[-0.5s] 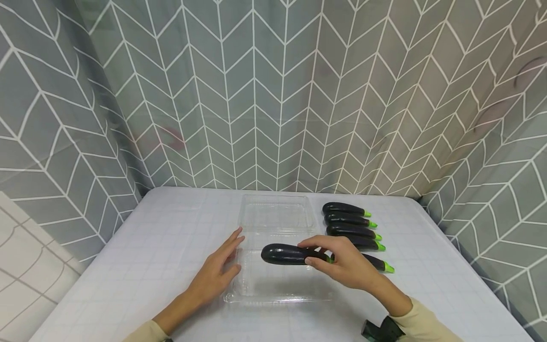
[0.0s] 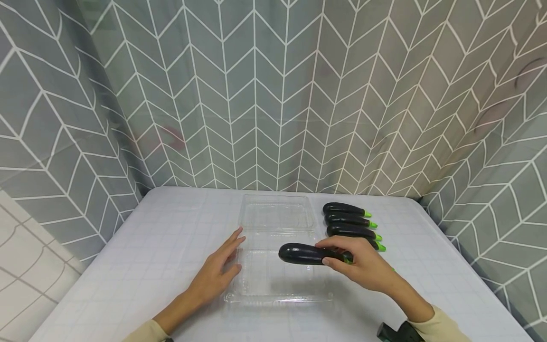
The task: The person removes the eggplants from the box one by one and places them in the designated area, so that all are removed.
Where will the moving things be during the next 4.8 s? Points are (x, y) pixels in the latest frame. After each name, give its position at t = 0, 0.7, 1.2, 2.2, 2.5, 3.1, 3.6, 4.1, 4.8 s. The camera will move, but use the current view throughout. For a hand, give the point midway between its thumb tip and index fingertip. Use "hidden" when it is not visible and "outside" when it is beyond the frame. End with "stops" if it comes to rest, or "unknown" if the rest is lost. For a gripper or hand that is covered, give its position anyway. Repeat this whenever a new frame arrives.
dark purple eggplant: (314, 255) (341, 259) (353, 261) (361, 264) (362, 269) (364, 277) stops
right hand: (320, 258) (346, 263) (358, 266) (369, 267) (369, 272) (370, 279) (369, 279) (366, 273) (318, 264)

